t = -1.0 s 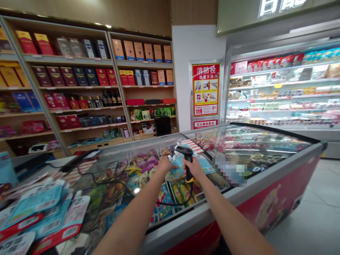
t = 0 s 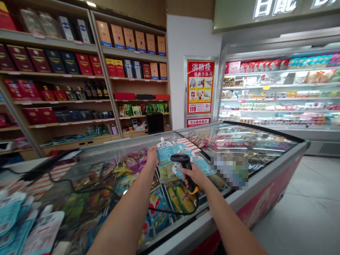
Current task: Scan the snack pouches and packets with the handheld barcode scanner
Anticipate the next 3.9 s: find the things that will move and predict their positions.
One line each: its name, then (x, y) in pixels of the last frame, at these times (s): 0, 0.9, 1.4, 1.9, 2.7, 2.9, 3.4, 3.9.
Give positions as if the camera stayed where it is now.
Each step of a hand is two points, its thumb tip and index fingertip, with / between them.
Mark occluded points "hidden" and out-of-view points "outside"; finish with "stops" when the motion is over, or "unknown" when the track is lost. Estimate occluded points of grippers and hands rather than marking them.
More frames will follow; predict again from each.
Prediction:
black and yellow barcode scanner: (186, 167) (184, 170) (120, 186) (40, 221) (181, 157) (186, 151) (182, 158) (173, 159)
light blue spouted pouch: (166, 153) (159, 156) hidden hidden outside stops
light blue spouted pouch: hidden hidden (186, 178) (186, 178) (186, 178) (176, 157) (154, 159) (150, 158)
right hand: (179, 170)/(183, 170) (177, 171)/(181, 172) (109, 192)/(120, 193) (11, 239)/(40, 224) (173, 157)/(176, 158) (180, 151)/(182, 152) (176, 158)/(178, 159) (167, 161)/(171, 163)

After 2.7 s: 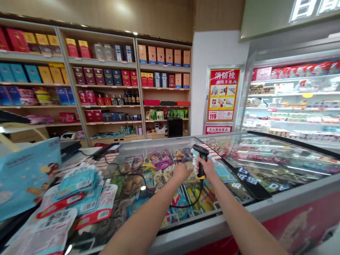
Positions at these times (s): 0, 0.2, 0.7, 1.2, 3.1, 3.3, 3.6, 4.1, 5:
black and yellow barcode scanner: (202, 158) (207, 154) (203, 160) (195, 159) (108, 183) (103, 184) (128, 176) (195, 159) (203, 162)
light blue spouted pouch: (195, 160) (198, 157) (178, 157) (175, 155) hidden (59, 186) (45, 201) (17, 231) hidden
left hand: (191, 170)/(187, 171) (198, 171)/(193, 169) (170, 150)/(170, 151) (166, 149)/(167, 151) unknown
right hand: (195, 157)/(198, 158) (202, 153)/(204, 155) (198, 158)/(199, 160) (190, 160)/(193, 162) (98, 190)/(108, 186) (91, 193)/(102, 189) (119, 180)/(127, 179) (188, 159)/(191, 159) (197, 162)/(199, 164)

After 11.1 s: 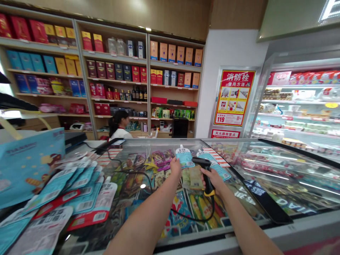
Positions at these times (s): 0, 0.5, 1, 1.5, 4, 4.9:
black and yellow barcode scanner: (206, 171) (170, 170) (101, 180) (111, 178) (210, 165) (148, 172)
light blue spouted pouch: (184, 157) (149, 155) (76, 163) (80, 178) hidden hidden
light blue spouted pouch: (220, 170) (220, 170) (220, 170) (220, 170) (187, 149) (115, 160)
left hand: (181, 156)/(180, 158) (144, 155)/(143, 156) (65, 167)/(66, 162) (68, 172)/(72, 167) (180, 149)/(181, 149) (98, 158)/(102, 159)
right hand: (199, 168)/(202, 175) (157, 171)/(163, 175) (86, 186)/(99, 184) (97, 184)/(108, 182) (204, 164)/(208, 171) (139, 174)/(145, 176)

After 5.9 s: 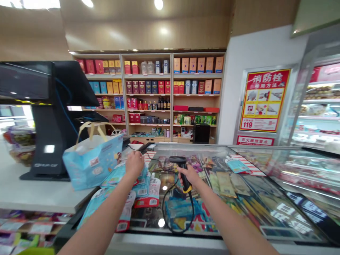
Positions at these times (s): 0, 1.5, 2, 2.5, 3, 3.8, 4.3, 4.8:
black and yellow barcode scanner: (182, 169) (256, 163) (255, 167) (249, 171) (238, 178) (242, 179) (217, 171) (170, 170)
light blue spouted pouch: (236, 165) (238, 159) (235, 172) (224, 165) (214, 158) (217, 159) (195, 158) (141, 159)
left hand: (143, 156)/(142, 157) (242, 171)/(240, 167) (232, 182)/(226, 171) unknown
right hand: (176, 168)/(179, 172) (249, 163)/(251, 166) (249, 165)/(250, 169) (242, 168)/(243, 172) (232, 176)/(232, 178) (232, 176)/(234, 178) (210, 171)/(214, 175) (164, 172)/(168, 175)

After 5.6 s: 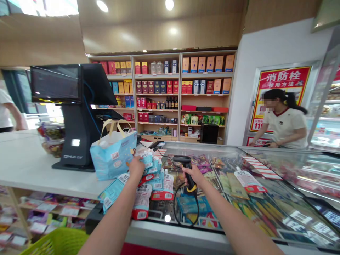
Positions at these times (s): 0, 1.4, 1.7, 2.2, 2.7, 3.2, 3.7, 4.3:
black and yellow barcode scanner: (187, 168) (211, 169) (211, 170) (211, 171) (212, 170) (212, 170) (211, 170) (252, 165)
light blue spouted pouch: hidden (96, 196) (136, 172) (121, 182) (119, 183) (123, 183) stops
right hand: (181, 169)/(183, 169) (205, 169)/(208, 176) (204, 170)/(207, 177) (204, 171)/(207, 178) (205, 171)/(208, 176) (205, 169)/(208, 176) (205, 169)/(207, 176) (245, 163)/(246, 165)

